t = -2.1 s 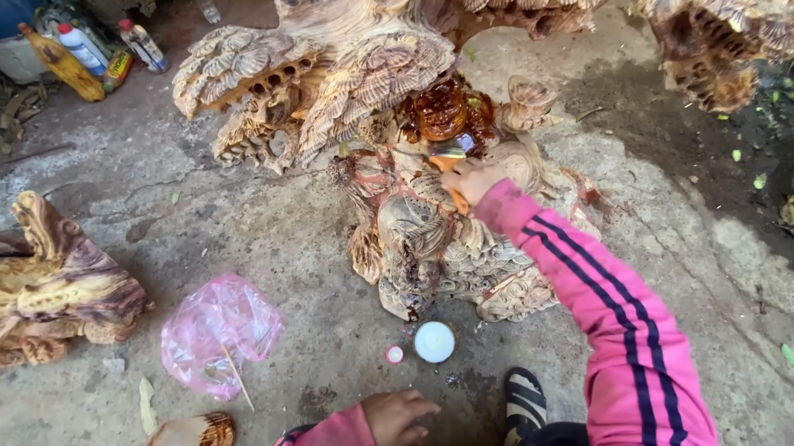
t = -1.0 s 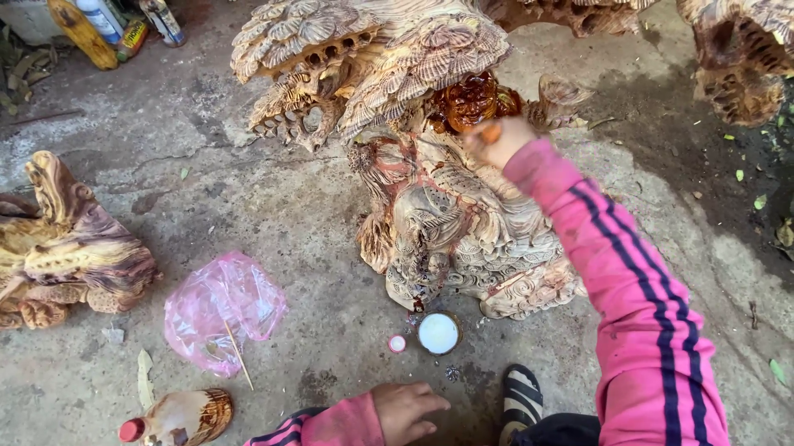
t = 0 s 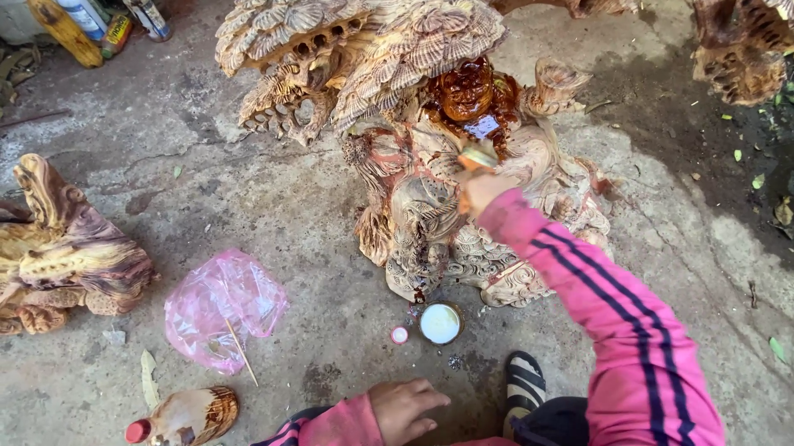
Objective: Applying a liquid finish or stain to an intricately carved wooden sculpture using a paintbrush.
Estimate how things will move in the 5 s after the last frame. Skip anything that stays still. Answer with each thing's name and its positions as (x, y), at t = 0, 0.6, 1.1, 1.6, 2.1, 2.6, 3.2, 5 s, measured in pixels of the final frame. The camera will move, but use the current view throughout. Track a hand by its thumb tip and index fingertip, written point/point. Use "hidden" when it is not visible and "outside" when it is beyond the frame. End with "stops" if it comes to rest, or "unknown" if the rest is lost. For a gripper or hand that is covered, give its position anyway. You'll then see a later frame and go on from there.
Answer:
orange-handled paintbrush: (473, 170) (547, 131) (536, 109) (535, 118) (524, 128) (482, 129) (439, 137) (514, 185)
right hand: (467, 168)/(464, 169) (555, 112)/(547, 116) (537, 101)/(535, 97) (532, 92)/(534, 102) (520, 110)/(514, 113) (482, 130)/(482, 146) (439, 154)/(425, 141) (505, 200)/(501, 198)

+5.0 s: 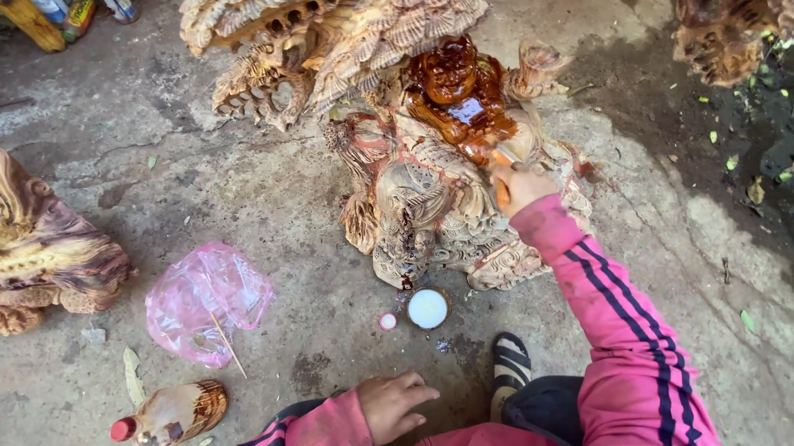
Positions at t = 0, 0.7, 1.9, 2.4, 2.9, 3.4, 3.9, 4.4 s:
orange-handled paintbrush: (500, 171) (558, 178) (497, 193) (567, 202) (439, 300) (432, 308) (437, 301) (445, 296)
left hand: (423, 421)/(437, 395) (418, 419)/(432, 394) (455, 433)/(443, 431) outside outside outside outside (432, 411)/(424, 386)
right hand: (491, 186)/(487, 184) (553, 166)/(548, 165) (498, 191)/(504, 214) (570, 200)/(575, 221) (430, 299)/(432, 303) (427, 316)/(424, 313) (433, 304)/(431, 307) (438, 296)/(441, 303)

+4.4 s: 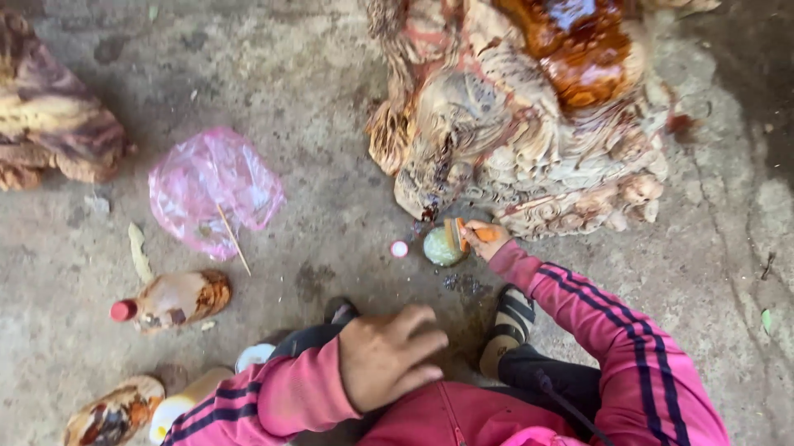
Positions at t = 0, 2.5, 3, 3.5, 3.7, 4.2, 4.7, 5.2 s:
orange-handled paintbrush: (466, 234) hidden (432, 24) outside (550, 33) (554, 63) (570, 131) (626, 123)
right hand: (459, 233)/(460, 240) outside (408, 45)/(412, 48) outside/(485, 1) (531, 51)/(519, 56) (540, 77)/(535, 98) (550, 124)/(564, 135) (648, 107)/(633, 101)

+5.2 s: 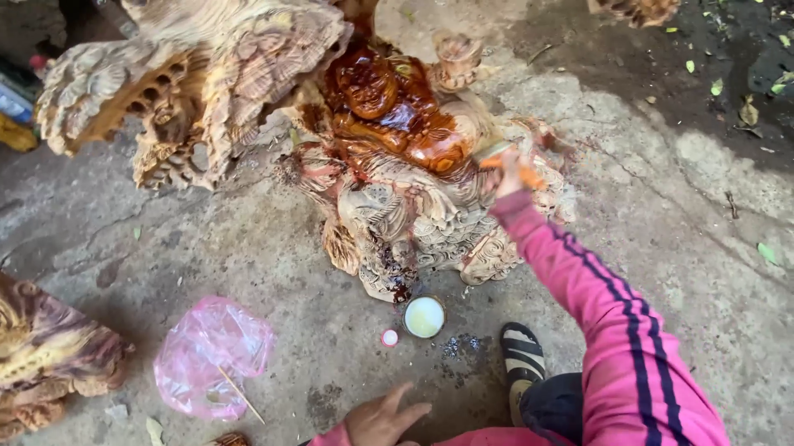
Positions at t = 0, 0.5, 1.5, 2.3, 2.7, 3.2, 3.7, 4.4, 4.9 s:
orange-handled paintbrush: (505, 164) (488, 166) (517, 107) (513, 123) (498, 199) (504, 196) (511, 187) (503, 234) (499, 235)
left hand: outside/(428, 406) (407, 443)/(422, 404) (415, 439)/(426, 407) (411, 426)/(421, 398) (412, 441)/(419, 400) (405, 439)/(412, 399) stops
right hand: (509, 148)/(503, 146) (483, 163)/(478, 167) (525, 87)/(517, 91) (507, 110)/(504, 115) (487, 195)/(475, 190) (518, 208)/(479, 199) (500, 191)/(504, 205) (501, 235)/(508, 229) (490, 232)/(496, 243)

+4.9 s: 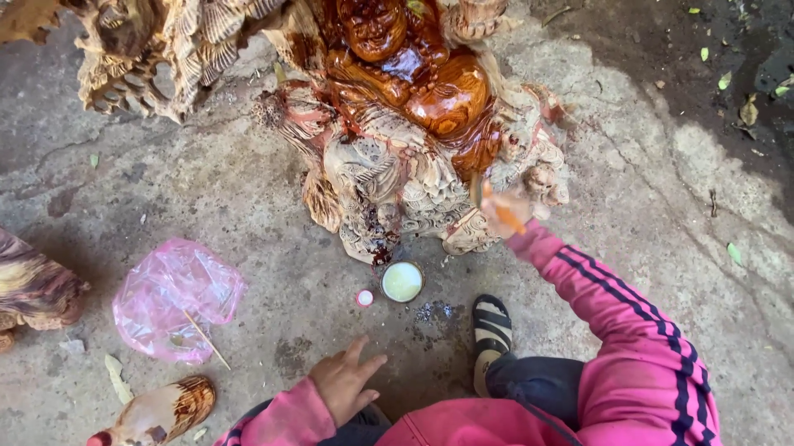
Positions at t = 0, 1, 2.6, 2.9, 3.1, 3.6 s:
orange-handled paintbrush: (491, 201) (477, 168) (494, 217) (480, 216) stops
right hand: (483, 197)/(488, 210) (467, 179)/(463, 179) (501, 222)/(492, 217) (476, 215)/(480, 210) (474, 216)/(483, 229) (495, 247)/(471, 217)

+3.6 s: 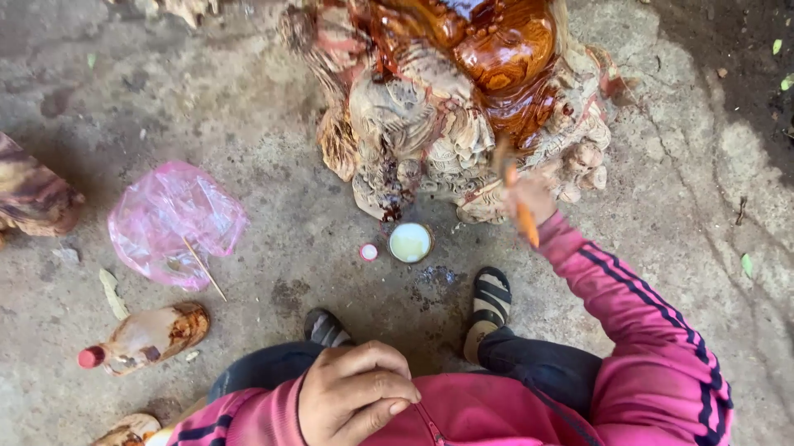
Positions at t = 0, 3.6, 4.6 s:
orange-handled paintbrush: (514, 188) (462, 38) (376, 72)
left hand: (404, 400)/(419, 394) (353, 443)/(379, 416) (379, 414)/(404, 383)
right hand: (519, 225)/(501, 189) (455, 19)/(453, 21) (364, 66)/(358, 67)

